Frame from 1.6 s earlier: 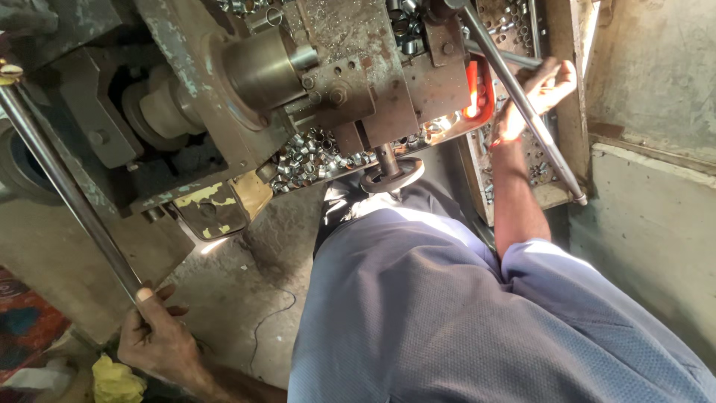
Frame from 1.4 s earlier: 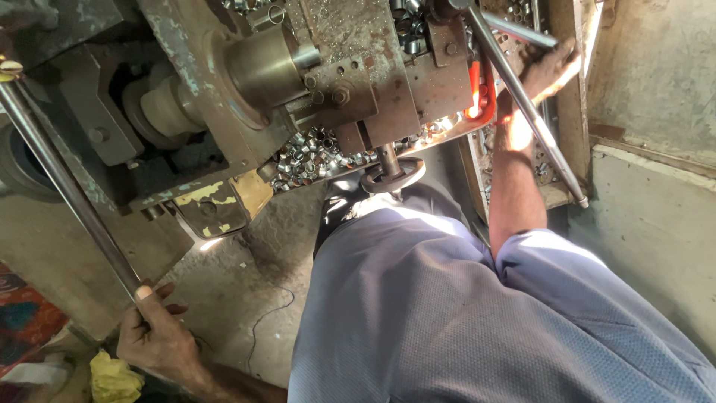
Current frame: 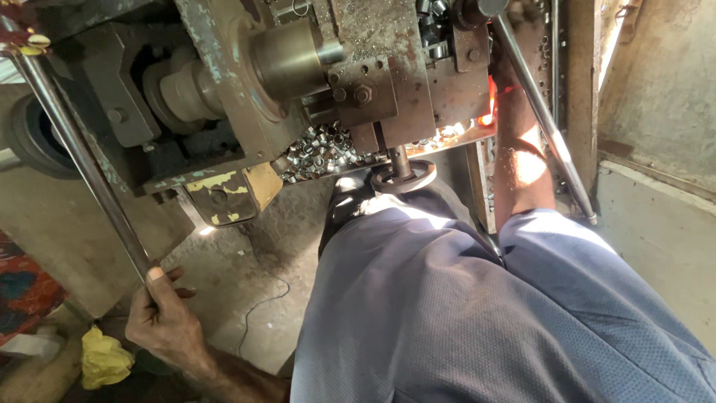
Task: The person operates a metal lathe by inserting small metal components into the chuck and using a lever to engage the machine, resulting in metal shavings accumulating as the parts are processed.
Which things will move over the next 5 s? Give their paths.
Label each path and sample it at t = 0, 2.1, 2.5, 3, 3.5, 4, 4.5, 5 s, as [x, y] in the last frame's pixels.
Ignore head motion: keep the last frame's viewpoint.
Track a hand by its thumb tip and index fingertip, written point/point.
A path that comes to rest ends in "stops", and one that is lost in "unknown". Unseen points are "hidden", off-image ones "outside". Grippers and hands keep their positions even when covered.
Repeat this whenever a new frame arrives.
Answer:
long steel lever with red thread: [86, 166] [84, 169] [80, 172] [75, 176] [74, 178] [78, 192] [79, 194] [71, 193]
left hand: [153, 270]/[170, 272] [153, 271]/[163, 267] [149, 273]/[160, 268] [144, 277]/[157, 274] [139, 279]/[153, 279] [136, 285]/[147, 284] stops

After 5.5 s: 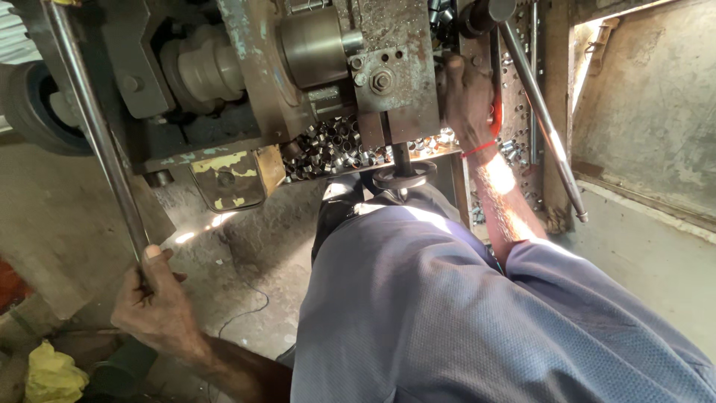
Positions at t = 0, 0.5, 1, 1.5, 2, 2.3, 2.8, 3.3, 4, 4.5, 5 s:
long steel lever with red thread: [100, 137] [101, 140] [99, 139] [98, 137] [104, 155] [93, 168] [77, 167] [37, 174] [77, 162] [60, 158] [37, 146]
round metal handwheel: [404, 175] [404, 175] [404, 175] [404, 175] [404, 175] [404, 175] [391, 176] [383, 177] [401, 170] stops
left hand: [153, 248]/[162, 253] [153, 251]/[165, 254] [152, 251]/[165, 255] [150, 252]/[162, 258] [96, 313]/[130, 297] [47, 336]/[82, 312] [15, 322]/[45, 305] outside [16, 341]/[30, 314] [10, 323]/outside [33, 277]/outside
right hand: [458, 46]/[443, 55] [412, 23]/outside [429, 32]/[440, 9] [449, 58]/[439, 69] [462, 119]/[466, 126] [439, 172]/[447, 168] [348, 191]/[351, 185] [330, 176]/[338, 174] [353, 174]/[358, 174] [349, 167]/[356, 169] [336, 158]/[344, 163]

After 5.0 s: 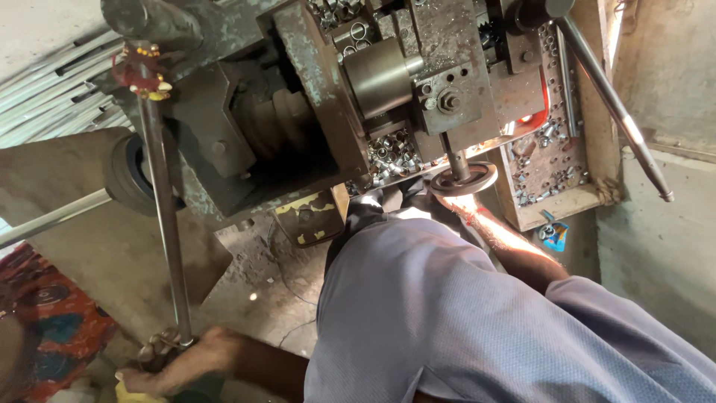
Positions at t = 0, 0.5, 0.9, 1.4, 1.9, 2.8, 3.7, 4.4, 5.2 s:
left hand: [189, 346]/[130, 368] [125, 373]/[146, 360] [124, 368]/[143, 357] [123, 369]/[137, 356] [123, 368]/[140, 357] [125, 371]/[143, 355] [128, 377]/[141, 358] [141, 377]/[124, 373] [125, 375]/[135, 356]
right hand: [418, 179]/[423, 182] [471, 182]/[465, 181] [485, 186]/[481, 183] [480, 177]/[469, 195] [512, 161]/[489, 194] [507, 148]/[489, 183] [444, 205]/[441, 202] [468, 181]/[460, 179] [515, 151]/[493, 186]

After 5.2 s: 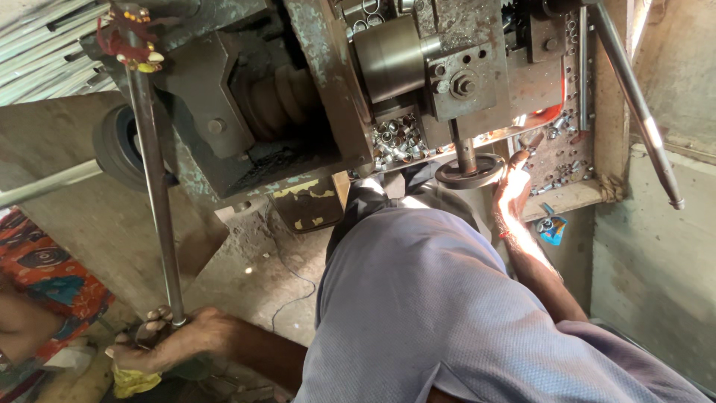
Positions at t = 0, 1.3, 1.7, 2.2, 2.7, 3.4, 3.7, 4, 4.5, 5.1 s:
left hand: [113, 351]/[123, 332] [117, 360]/[119, 340] [121, 356]/[117, 343] [115, 354]/[123, 335] [112, 356]/[126, 334] [132, 360]/[136, 338] [114, 356]/[122, 339] stops
right hand: [523, 148]/[496, 181] [445, 183]/[443, 172] [452, 187]/[451, 177] [519, 148]/[497, 183] [462, 180]/[458, 192] [457, 176]/[454, 168] [466, 180]/[458, 173] [455, 185]/[453, 187] [519, 148]/[496, 180] [440, 187]/[440, 183]

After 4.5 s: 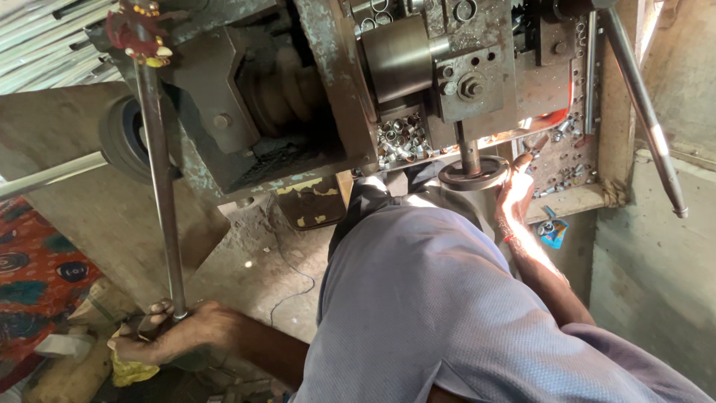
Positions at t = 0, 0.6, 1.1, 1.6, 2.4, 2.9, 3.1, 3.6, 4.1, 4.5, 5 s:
left hand: [117, 345]/[121, 325] [118, 346]/[125, 328] [142, 355]/[139, 330] [113, 345]/[118, 331] [113, 342]/[126, 325] [116, 347]/[124, 330] [119, 345]/[121, 327] [123, 342]/[118, 329] [117, 345]/[121, 326] [116, 344]/[121, 327] [116, 344]/[128, 327]
right hand: [524, 150]/[500, 182] [443, 187]/[443, 183] [458, 188]/[453, 169] [469, 181]/[471, 177] [537, 148]/[506, 173] [462, 179]/[453, 178] [468, 198]/[461, 200] [461, 189]/[452, 188] [483, 176]/[475, 188] [523, 152]/[497, 182] [446, 185]/[444, 183]

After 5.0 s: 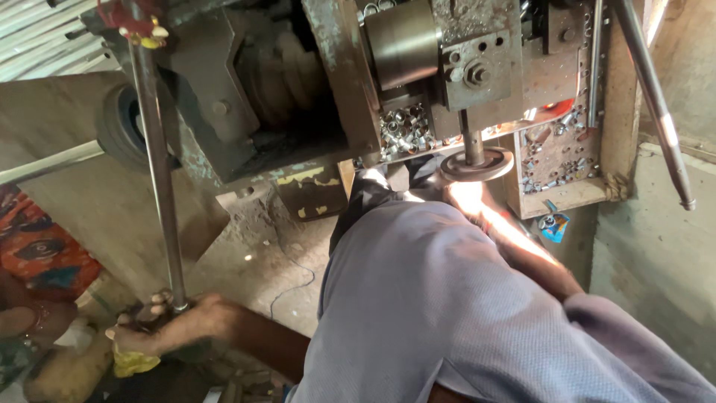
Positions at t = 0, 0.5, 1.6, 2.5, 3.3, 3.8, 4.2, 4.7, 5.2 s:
left hand: [115, 334]/[127, 316] [179, 299]/[132, 332] [114, 331]/[123, 316] [123, 331]/[123, 318] [112, 330]/[126, 313] [111, 332]/[123, 315] [113, 333]/[126, 316] [127, 334]/[123, 321] [113, 333]/[123, 317]
right hand: [450, 174]/[448, 173] [460, 177]/[452, 162] [530, 136]/[505, 165] [468, 192]/[459, 187] [460, 180]/[459, 175] [528, 138]/[503, 169] [477, 165]/[472, 182] [461, 191]/[452, 185] [464, 177]/[459, 170]

